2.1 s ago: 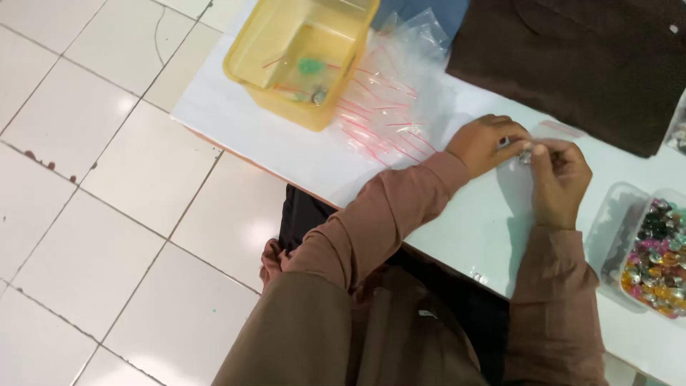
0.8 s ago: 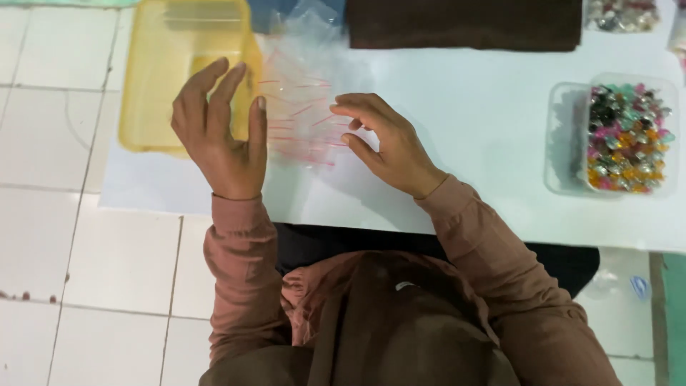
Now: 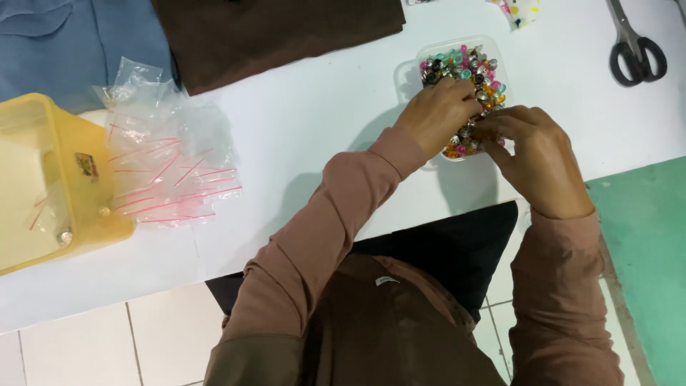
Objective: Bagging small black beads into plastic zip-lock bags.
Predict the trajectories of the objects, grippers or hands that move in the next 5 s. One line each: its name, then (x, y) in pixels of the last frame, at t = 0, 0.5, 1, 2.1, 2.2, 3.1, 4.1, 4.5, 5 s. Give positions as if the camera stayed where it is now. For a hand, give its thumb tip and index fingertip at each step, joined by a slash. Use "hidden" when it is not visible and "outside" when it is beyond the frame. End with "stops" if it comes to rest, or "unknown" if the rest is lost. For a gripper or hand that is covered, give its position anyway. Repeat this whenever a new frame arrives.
left hand: (456, 117)/(474, 111) (470, 107)/(481, 97) (477, 106)/(478, 110) (454, 85)/(459, 74) (422, 91)/(427, 80) (424, 147)/(438, 133) (461, 129)/(478, 115) (460, 138)/(451, 147) (463, 134)/(472, 133)
right hand: (485, 141)/(474, 126) (488, 118)/(484, 106) (496, 93)/(483, 80) (484, 88)/(485, 75) (452, 95)/(450, 87) (487, 132)/(475, 118) (491, 135)/(481, 125) (479, 143)/(473, 139) (479, 135)/(468, 128)

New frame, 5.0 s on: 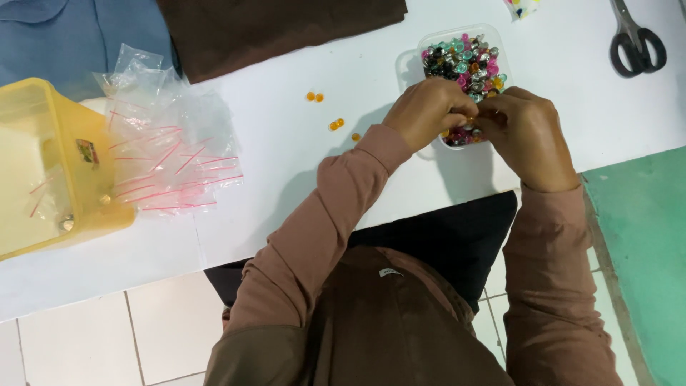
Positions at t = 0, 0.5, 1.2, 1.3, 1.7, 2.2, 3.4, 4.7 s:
bunch of orange beads: (332, 118) (324, 113) (312, 106) (308, 105) (292, 102) (302, 103) (295, 101) (289, 103)
left hand: (466, 119)/(476, 118) (373, 94)/(378, 85) (291, 93)/(303, 75) (280, 85)/(292, 67) (268, 75)/(273, 53) (325, 117)/(317, 79) (311, 110)/(308, 77) (300, 110)/(299, 74)
right hand: (482, 120)/(471, 112) (426, 111)/(422, 99) (312, 137)/(310, 80) (304, 122)/(297, 79) (294, 80)/(283, 58) (319, 114)/(311, 97) (324, 96)/(314, 80) (316, 110)/(299, 97)

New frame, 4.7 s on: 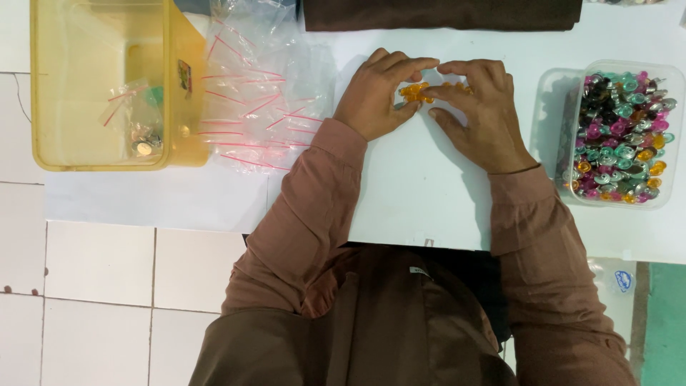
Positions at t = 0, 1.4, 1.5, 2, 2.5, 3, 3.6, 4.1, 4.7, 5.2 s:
bunch of orange beads: (416, 93) (422, 90) (426, 90) (417, 90) (408, 90) (416, 88) (439, 85) (452, 88) (467, 94) (462, 90)
left hand: (416, 100)/(437, 62) (415, 92)/(436, 68) (415, 92)/(436, 68) (416, 97)/(438, 62) (405, 98)/(428, 54) (410, 93)/(428, 62) (410, 94)/(428, 61) (437, 93)/(444, 53) (460, 115)/(471, 68) (453, 100)/(465, 71)
right hand: (436, 107)/(428, 90) (450, 93)/(450, 79) (451, 92)/(450, 83) (438, 91)/(426, 77) (438, 90)/(429, 81) (433, 94)/(427, 79) (476, 94)/(458, 64) (437, 94)/(440, 79) (463, 109)/(466, 100) (614, 134)/(652, 112)

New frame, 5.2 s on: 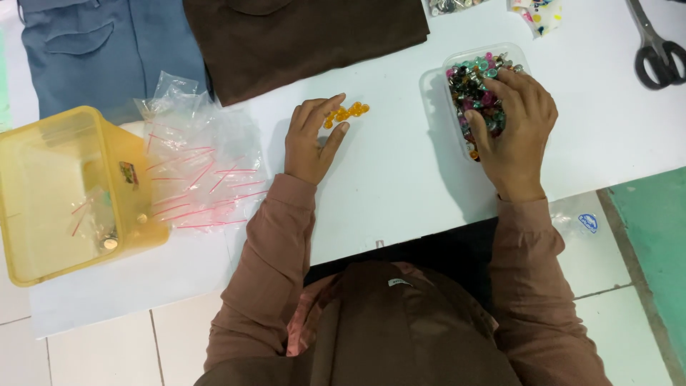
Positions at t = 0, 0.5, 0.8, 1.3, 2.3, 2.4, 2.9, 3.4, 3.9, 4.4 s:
small clear zip-lock bag: hidden hidden hidden (220, 191) (289, 93) (292, 95) (290, 107) (287, 110) (284, 107) (282, 93)
bunch of orange beads: (346, 113) (353, 110) (332, 113) stops
left hand: (343, 122)/(342, 98) (345, 134)/(347, 113) (258, 159)/(260, 132) (178, 186)/(180, 154) (290, 99)/(290, 95) (292, 99)/(290, 98) (307, 109)/(292, 104) (312, 113)/(296, 81) (305, 106)/(291, 79) (296, 97)/(276, 75)
right hand: (470, 107)/(485, 83) (469, 110)/(460, 97) (318, 156)/(307, 144) (230, 162)/(231, 165) (303, 93)/(303, 69) (301, 94)/(298, 72) (289, 114)/(289, 101) (298, 112)/(293, 107) (291, 123)/(278, 106) (324, 99)/(323, 68)

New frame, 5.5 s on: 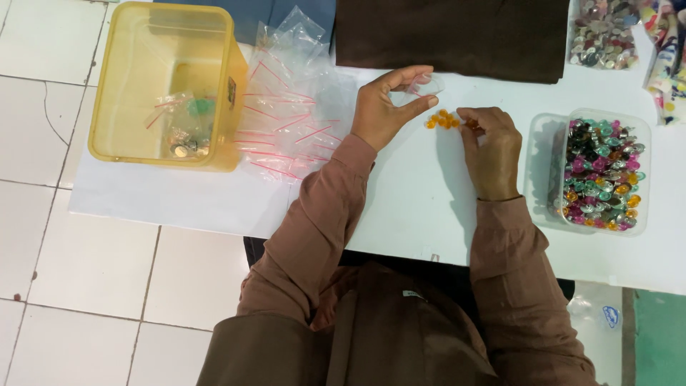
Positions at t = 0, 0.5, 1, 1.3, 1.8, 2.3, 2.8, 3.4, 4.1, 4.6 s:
small clear zip-lock bag: (422, 86) (426, 97) (424, 89) (422, 86) (420, 85) (421, 86) (421, 84) (421, 84) (430, 104) (424, 82)
bunch of orange beads: (448, 121) (444, 120) (444, 120) (448, 122) (454, 126) (442, 136) (437, 124) (435, 121) (446, 111) hidden
left hand: (434, 101)/(430, 70) (443, 113)/(439, 78) (438, 105)/(432, 71) (437, 103)/(431, 69) (434, 97)/(430, 70) (434, 98)/(430, 69) (433, 95)/(427, 65) (434, 96)/(430, 66) (443, 116)/(447, 85) (434, 95)/(434, 65)
right hand: (466, 127)/(460, 112) (465, 90)/(463, 78) (468, 90)/(459, 80) (442, 126)/(431, 116) (437, 152)/(438, 116) (432, 183)/(451, 123) (416, 131)/(427, 94) (451, 123)/(441, 115) (453, 97)/(451, 93) (422, 138)/(403, 123)

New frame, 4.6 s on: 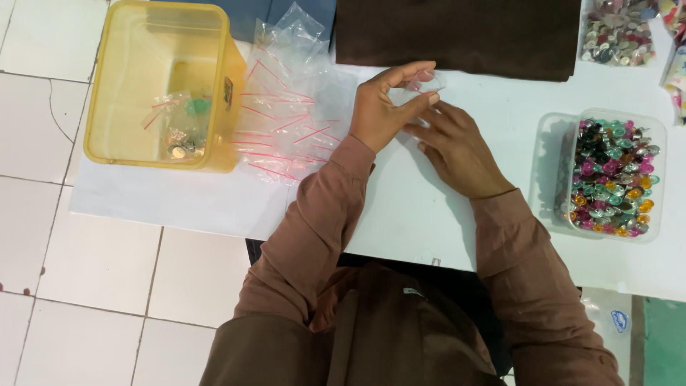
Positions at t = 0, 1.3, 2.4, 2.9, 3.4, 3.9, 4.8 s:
small clear zip-lock bag: (422, 84) (427, 105) (429, 103) (428, 102) (436, 113) (437, 110) (450, 110)
bunch of orange beads: hidden (444, 100) hidden (408, 107) hidden hidden hidden
left hand: (433, 97)/(433, 66) (446, 119)/(447, 85) (445, 116)/(449, 81) (448, 115)/(448, 78) (454, 128)/(459, 94) (459, 129)/(460, 83) (459, 110)/(462, 103)
right hand: (422, 140)/(402, 126) (452, 96)/(446, 93) (477, 104)/(472, 98) (468, 130)/(472, 115) (468, 110)/(474, 102) (451, 117)/(456, 115) (464, 111)/(465, 113)

